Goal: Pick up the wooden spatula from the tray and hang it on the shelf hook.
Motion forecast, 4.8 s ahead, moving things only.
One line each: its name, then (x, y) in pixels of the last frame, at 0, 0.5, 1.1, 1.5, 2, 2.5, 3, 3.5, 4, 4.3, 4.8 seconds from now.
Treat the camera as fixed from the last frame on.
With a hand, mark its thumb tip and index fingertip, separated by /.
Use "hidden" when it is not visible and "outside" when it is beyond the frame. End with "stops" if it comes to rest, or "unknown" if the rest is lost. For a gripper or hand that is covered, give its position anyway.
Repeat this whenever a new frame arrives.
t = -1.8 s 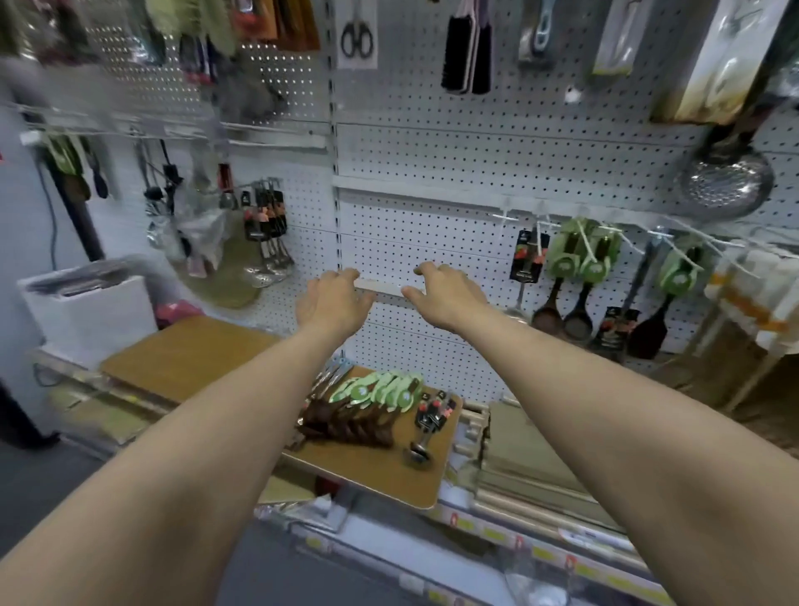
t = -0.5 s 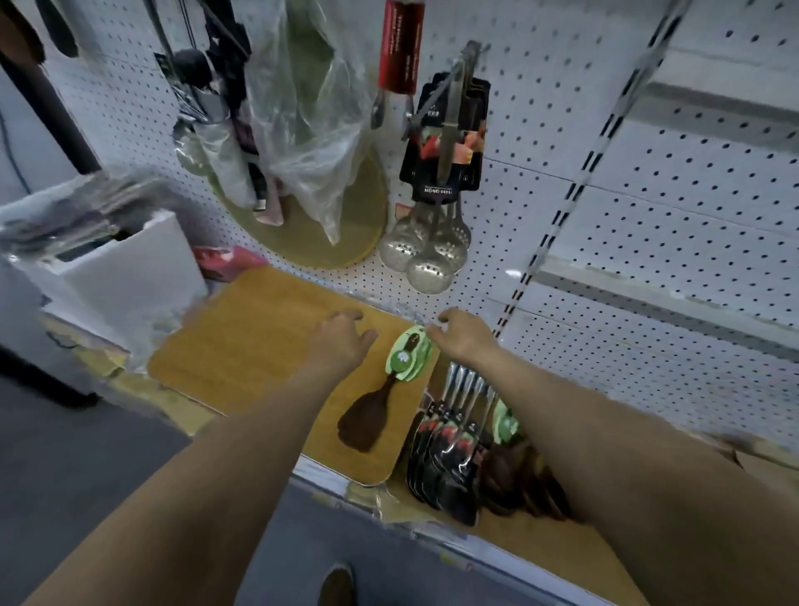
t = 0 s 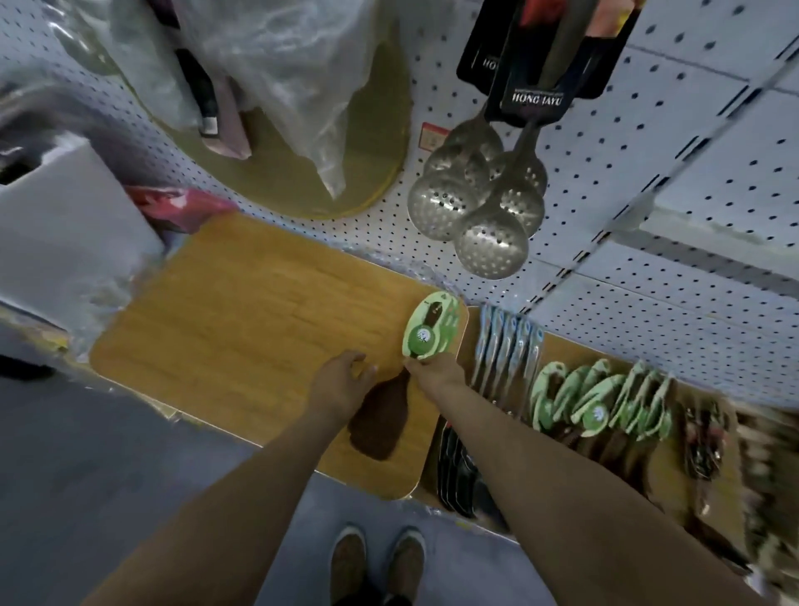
dark wooden spatula with green label: (406, 372) (429, 378) (496, 434) (648, 552) outside hidden hidden hidden hidden outside outside
dark wooden spatula with green label: hidden (404, 377) (409, 389) (513, 495) outside outside outside outside outside outside outside
left hand: (374, 365)/(361, 355) (388, 367)/(377, 360) (411, 395)/(401, 400) (523, 519)/(525, 513) outside outside outside outside outside outside outside
right hand: (405, 358)/(416, 372) (423, 387)/(419, 382) (490, 429)/(485, 430) (620, 523)/(633, 501) outside unknown

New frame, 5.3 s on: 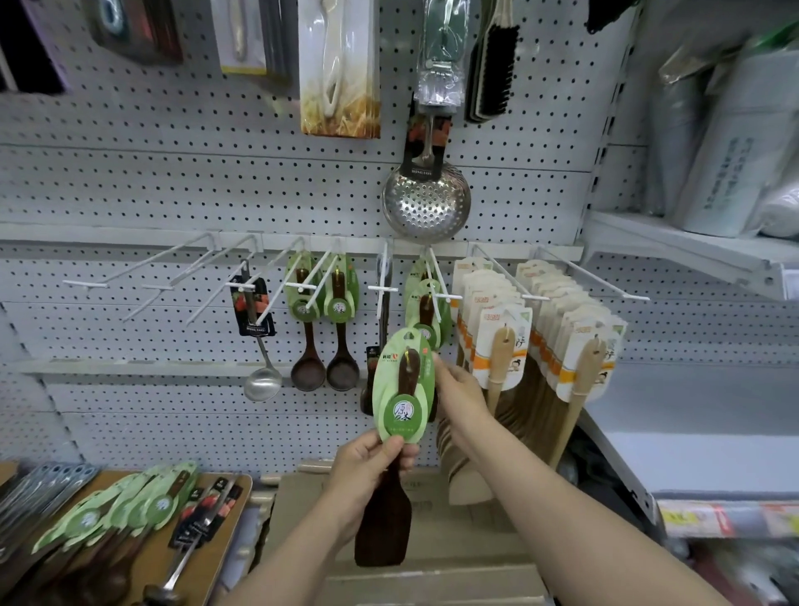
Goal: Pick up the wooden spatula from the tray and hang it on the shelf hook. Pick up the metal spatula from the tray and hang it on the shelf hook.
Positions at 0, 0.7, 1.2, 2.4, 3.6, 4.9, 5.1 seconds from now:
dark wooden spatula with green label: (395, 447) (430, 423) (425, 409) (430, 379) (306, 410) stops
left hand: (403, 442)/(409, 436) (432, 417)/(441, 410) (430, 412)/(437, 405) (408, 393)/(387, 381) outside outside outside
right hand: (431, 352)/(422, 360) (439, 358)/(442, 361) (438, 360)/(441, 361) (431, 373)/(437, 382) outside (10, 506)/(38, 514) (19, 505)/(39, 524)

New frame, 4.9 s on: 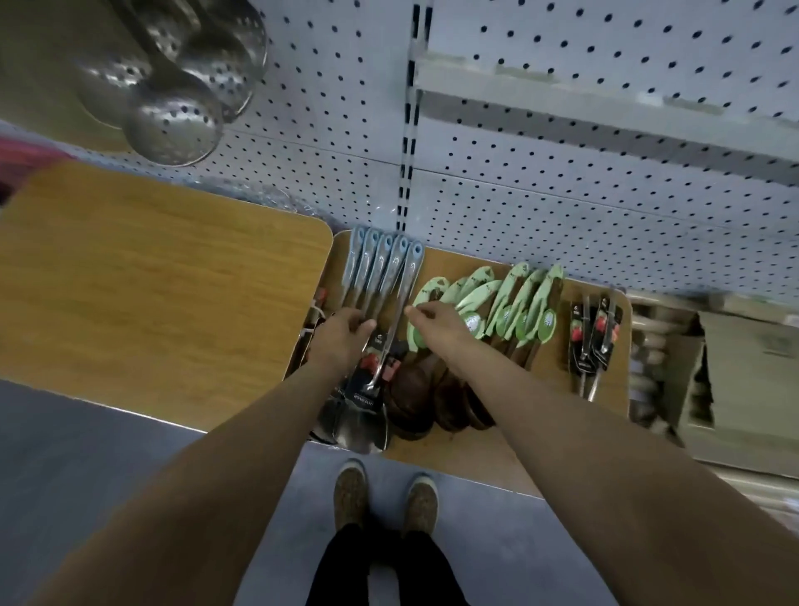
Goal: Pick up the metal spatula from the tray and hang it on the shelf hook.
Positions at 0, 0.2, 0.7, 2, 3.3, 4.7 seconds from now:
metal spatula with blue-tipped handle: (386, 350) (386, 350) (394, 346) (528, 447) hidden outside
metal spatula with blue-tipped handle: (367, 340) (367, 340) (365, 337) (398, 429) outside outside
left hand: (373, 323)/(362, 319) (371, 316)/(365, 311) (379, 303)/(375, 306) (420, 372)/(432, 405) unknown
right hand: (404, 305)/(416, 310) (396, 297)/(405, 314) (414, 297)/(408, 303) (570, 363)/(545, 361) unknown

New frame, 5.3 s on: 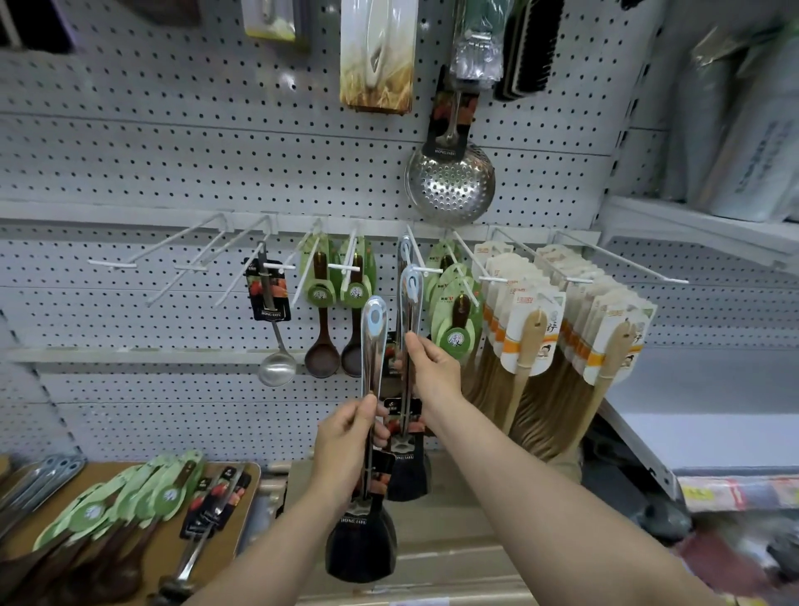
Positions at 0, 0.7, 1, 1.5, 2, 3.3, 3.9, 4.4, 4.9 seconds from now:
metal spatula with blue-tipped handle: (408, 385) (406, 350) hidden hidden hidden hidden hidden hidden hidden
metal spatula with blue-tipped handle: (368, 440) (383, 427) (406, 435) (415, 424) (406, 375) (401, 365) (386, 356) stops
left hand: (371, 397)/(387, 414) (388, 387)/(403, 405) (407, 395)/(424, 413) (414, 389)/(431, 403) (410, 348)/(423, 364) (396, 353)/(391, 353) (141, 365)/(126, 337) outside outside
right hand: (406, 337)/(405, 337) (416, 323)/(401, 337) (413, 330)/(410, 340) (410, 336)/(410, 336) (406, 325)/(408, 324) (407, 323)/(413, 326) (171, 363)/(213, 331) outside outside/(27, 432)

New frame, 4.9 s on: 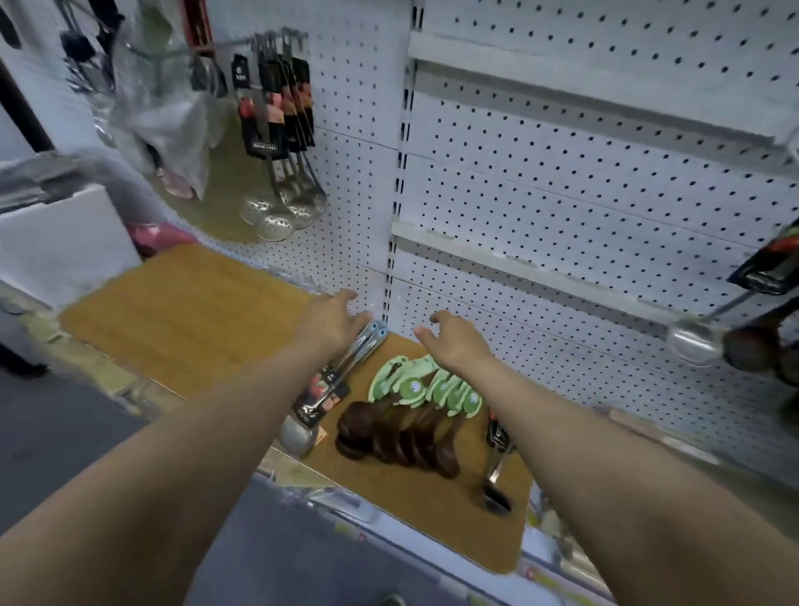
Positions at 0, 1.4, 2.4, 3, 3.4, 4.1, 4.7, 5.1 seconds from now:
metal spatula with blue-tipped handle: (335, 387) (338, 376) (433, 516) hidden hidden outside outside hidden
metal spatula with blue-tipped handle: (326, 382) (322, 369) (367, 481) outside outside outside outside outside
left hand: (371, 312)/(355, 298) (343, 340)/(338, 352) (407, 403)/(402, 390) outside outside outside outside outside
right hand: (416, 326)/(433, 319) (354, 350)/(354, 355) (480, 412)/(473, 409) outside outside outside outside outside

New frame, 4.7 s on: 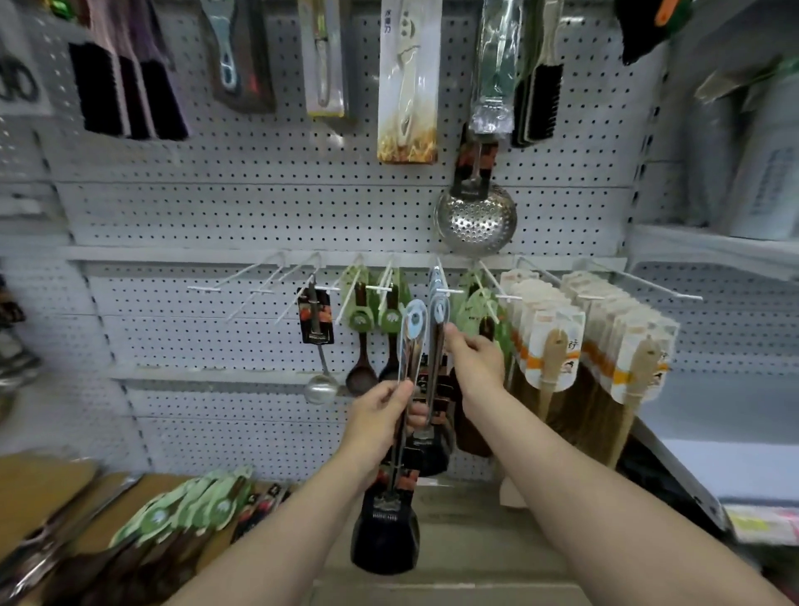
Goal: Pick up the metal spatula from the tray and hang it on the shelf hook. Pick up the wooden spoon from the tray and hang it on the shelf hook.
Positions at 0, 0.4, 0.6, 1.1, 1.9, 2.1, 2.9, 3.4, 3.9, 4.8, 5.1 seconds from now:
metal spatula with blue-tipped handle: (399, 436) (431, 438) (436, 435) (438, 422) (433, 398) (438, 399) (415, 381) (415, 381) hidden hidden hidden
left hand: (409, 383)/(420, 391) (440, 381)/(451, 388) (444, 377)/(453, 385) (442, 372)/(452, 381) (437, 357)/(445, 367) (441, 363)/(445, 369) (289, 355)/(269, 329) outside (9, 437)/outside (83, 515)/(71, 521) (93, 523)/(82, 527)
right hand: (451, 321)/(446, 337) (434, 335)/(437, 347) (436, 341)/(440, 351) (435, 339)/(440, 346) (432, 331)/(439, 334) (431, 335)/(442, 337) (315, 352)/(352, 342) (1, 372)/(82, 340) (60, 417)/(115, 404) (143, 516)/(153, 537) (152, 513)/(153, 534)

